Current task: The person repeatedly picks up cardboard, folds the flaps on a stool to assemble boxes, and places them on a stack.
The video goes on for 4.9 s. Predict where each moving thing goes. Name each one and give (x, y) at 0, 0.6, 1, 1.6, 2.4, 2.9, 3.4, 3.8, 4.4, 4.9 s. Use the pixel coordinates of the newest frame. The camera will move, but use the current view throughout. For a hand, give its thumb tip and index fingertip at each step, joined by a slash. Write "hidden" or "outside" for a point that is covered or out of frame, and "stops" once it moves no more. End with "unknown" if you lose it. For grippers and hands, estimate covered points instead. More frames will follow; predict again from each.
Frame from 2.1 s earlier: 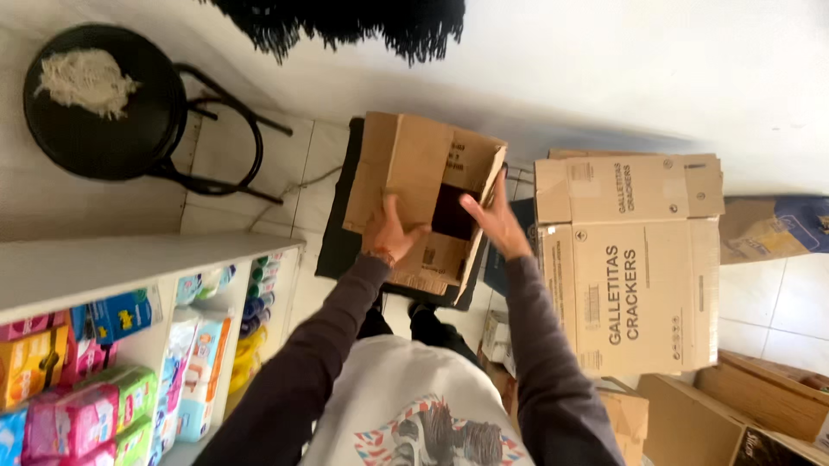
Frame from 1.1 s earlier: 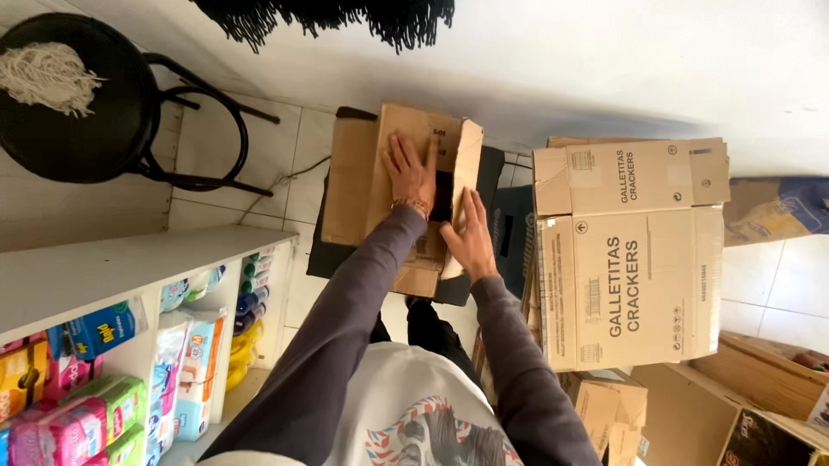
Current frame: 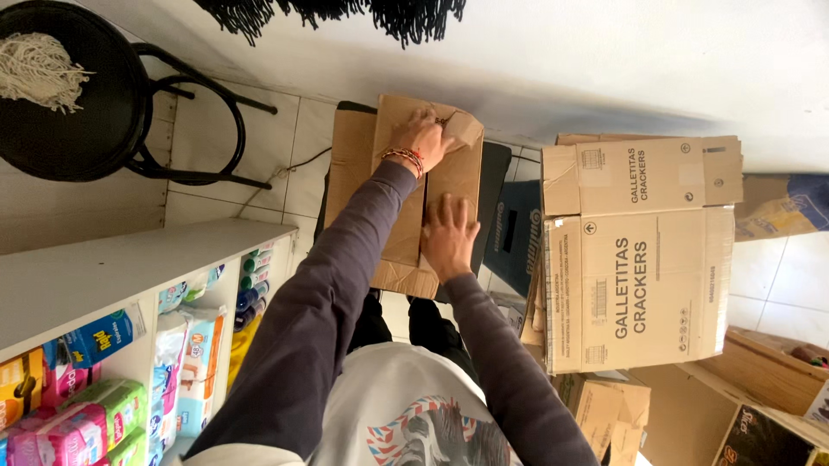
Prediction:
small plain brown cardboard box: (425, 189) (423, 182) (418, 178) (432, 182) (471, 162) (446, 213) (454, 216) (445, 216) (450, 229) (447, 222)
left hand: (449, 139)/(436, 136) (405, 222)/(408, 187) (407, 206)/(408, 178) (398, 189)/(379, 180) (398, 201)/(403, 167) (404, 254)/(391, 215) (395, 324)/(380, 245) (402, 265)/(380, 251) (440, 271)/(444, 250) (453, 211)/(465, 165)
right hand: (425, 226)/(428, 199) (418, 230)/(417, 224) (422, 253)/(424, 248) (479, 189)/(485, 189) (528, 224)/(520, 213) (468, 258)/(498, 227) (530, 178)/(552, 129) (505, 178)/(482, 165) (485, 196)/(474, 170) (491, 222)/(502, 182)

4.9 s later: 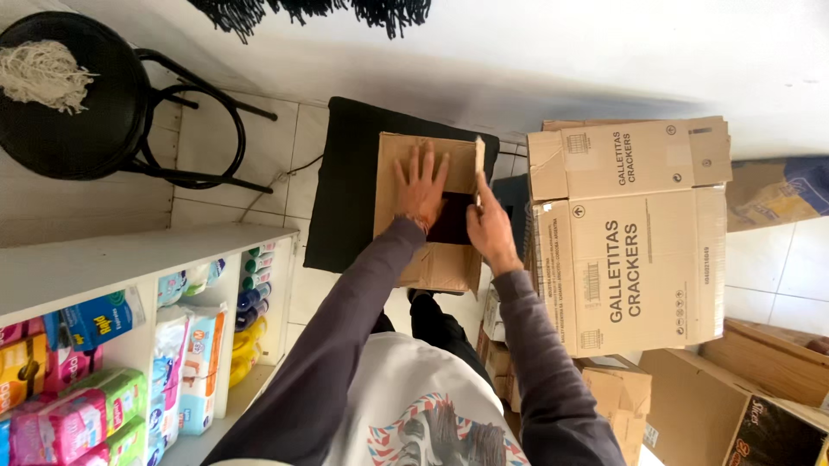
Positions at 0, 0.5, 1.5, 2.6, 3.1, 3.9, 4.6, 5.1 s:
small plain brown cardboard box: (431, 211) (431, 208) (429, 213) (429, 212) (437, 199) (520, 323) outside outside
left hand: (439, 202)/(447, 155) (453, 149)/(436, 141) (414, 244)/(409, 211) (389, 196)/(386, 199) (370, 158)/(413, 175) (487, 295)/(511, 279) outside outside
right hand: (473, 207)/(482, 168) (453, 222)/(446, 194) (418, 267)/(414, 249) (474, 220)/(484, 208) (530, 215)/(507, 197) (534, 398)/(547, 370) outside outside

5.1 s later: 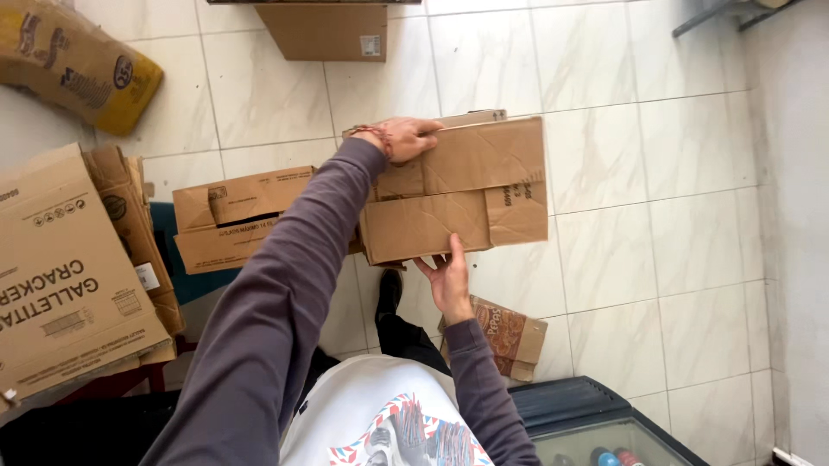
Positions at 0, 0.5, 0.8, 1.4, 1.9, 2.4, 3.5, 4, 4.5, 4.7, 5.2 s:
small plain brown cardboard box: (453, 189) (449, 188) (451, 187) (433, 169) (433, 169) (433, 169) (433, 169) (433, 169) hidden hidden hidden
Galletitas Crackers cardboard box: (65, 272) (65, 272) (65, 272) (65, 272) (65, 272) (47, 279) (23, 356) (36, 408) (51, 460) outside outside
left hand: (434, 141)/(443, 127) (438, 141)/(439, 127) (445, 137)/(432, 115) (388, 217)/(389, 198) (199, 366)/(190, 358) (119, 427)/(122, 416) outside outside outside outside outside
right hand: (454, 228)/(451, 224) (448, 221)/(447, 227) (465, 214)/(451, 234) (403, 209)/(392, 195) (184, 372)/(184, 348) (157, 314)/(202, 287) (116, 325)/(121, 298) (130, 347)/(129, 322) (70, 403)/(71, 384) (4, 453)/(44, 386) outside

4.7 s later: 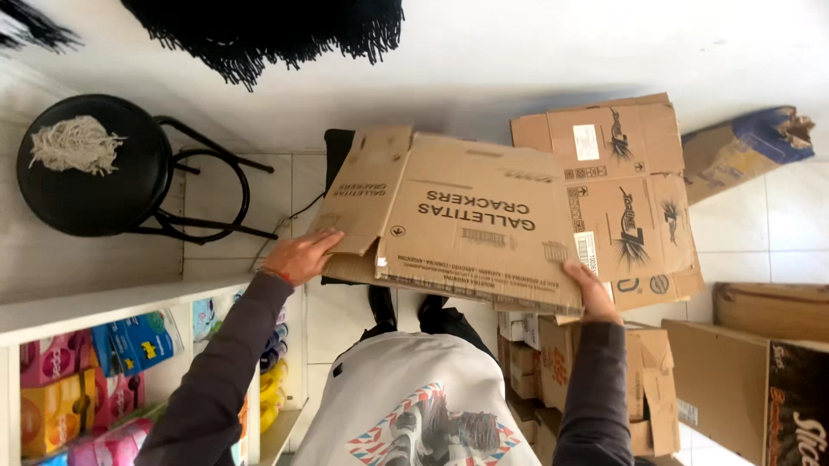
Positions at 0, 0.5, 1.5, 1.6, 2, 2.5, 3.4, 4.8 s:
Galletitas Crackers cardboard box: (453, 214) (439, 198) (427, 182) (423, 182) (426, 192) (427, 202) (423, 194) (433, 209)
left hand: (331, 252)/(346, 233) (318, 246)/(313, 252) (303, 200)/(298, 190) (300, 198)/(293, 188) (323, 195)/(308, 151) (424, 206)/(382, 155) (430, 141)/(376, 140) (373, 209)/(364, 188)
right hand: (554, 264)/(566, 260) (554, 210)/(556, 188) (404, 217)/(430, 120) (404, 221)/(426, 137) (406, 200)/(418, 156) (529, 173)/(555, 148) (486, 207)/(484, 184) (392, 262)/(423, 259)

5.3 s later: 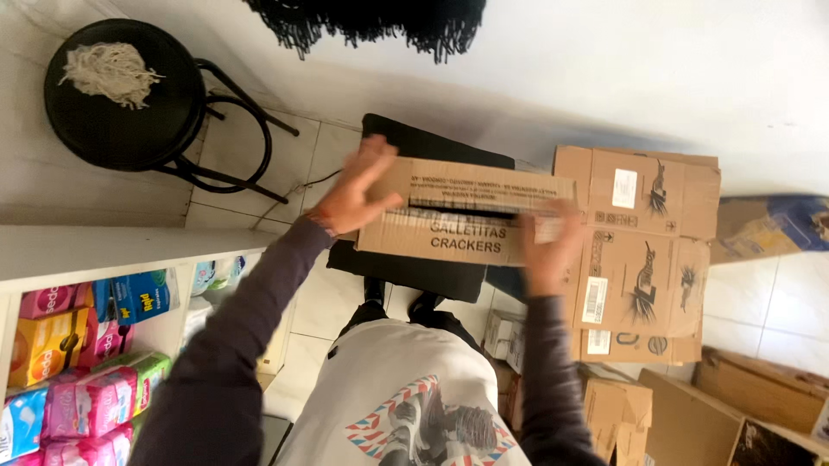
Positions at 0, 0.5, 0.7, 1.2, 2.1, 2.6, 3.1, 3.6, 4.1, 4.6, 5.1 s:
Galletitas Crackers cardboard box: (464, 214) (449, 228) (452, 240) (466, 181) (450, 200) (454, 202) (453, 201) (448, 195) (441, 200) (449, 208) (450, 209)
left hand: (400, 197)/(398, 149) (351, 177)/(350, 185) (345, 179)/(356, 187) (370, 217)/(343, 153) (347, 206)/(340, 205) (449, 207)/(407, 150) (472, 178)/(429, 139) (481, 163)/(424, 133) (364, 204)/(385, 185) (382, 187)/(371, 169) (397, 211)/(401, 158)
right hand: (524, 208)/(551, 197) (534, 232)/(546, 235) (550, 224)/(546, 229) (609, 225)/(569, 209) (458, 221)/(476, 181) (491, 218)/(491, 197) (548, 218)/(556, 197) (506, 209)/(514, 188) (417, 197)/(420, 195) (401, 254)/(436, 258) (432, 221)/(459, 196)

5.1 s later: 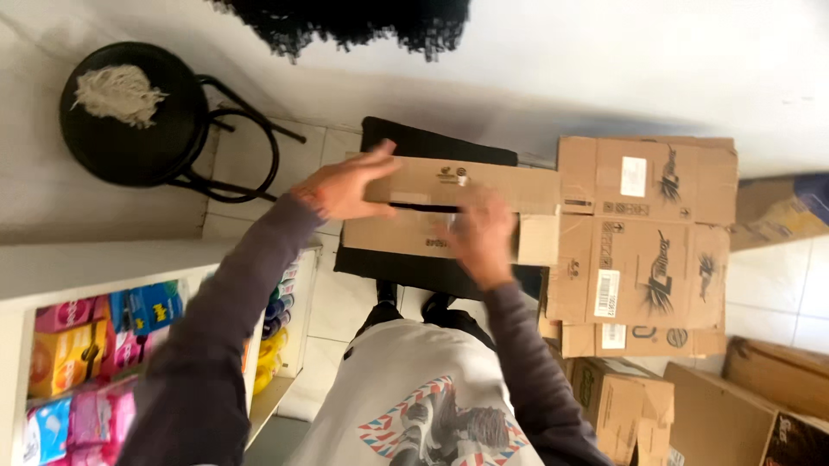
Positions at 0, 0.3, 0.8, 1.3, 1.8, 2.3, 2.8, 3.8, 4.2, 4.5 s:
Galletitas Crackers cardboard box: (451, 210) (449, 202) (464, 203) (526, 321) outside outside outside outside outside outside
left hand: (396, 214)/(399, 161) (364, 152)/(350, 174) (328, 148)/(363, 154) (468, 235)/(479, 219) (584, 382)/(590, 362) (649, 425)/(658, 388) (667, 426)/(666, 380) (677, 413)/(674, 372) (681, 420)/(685, 375) (665, 415)/(673, 374)
right hand: (434, 222)/(459, 195) (576, 200)/(562, 203) (591, 284)/(550, 256) (549, 424)/(559, 410) outside outside outside outside outside outside

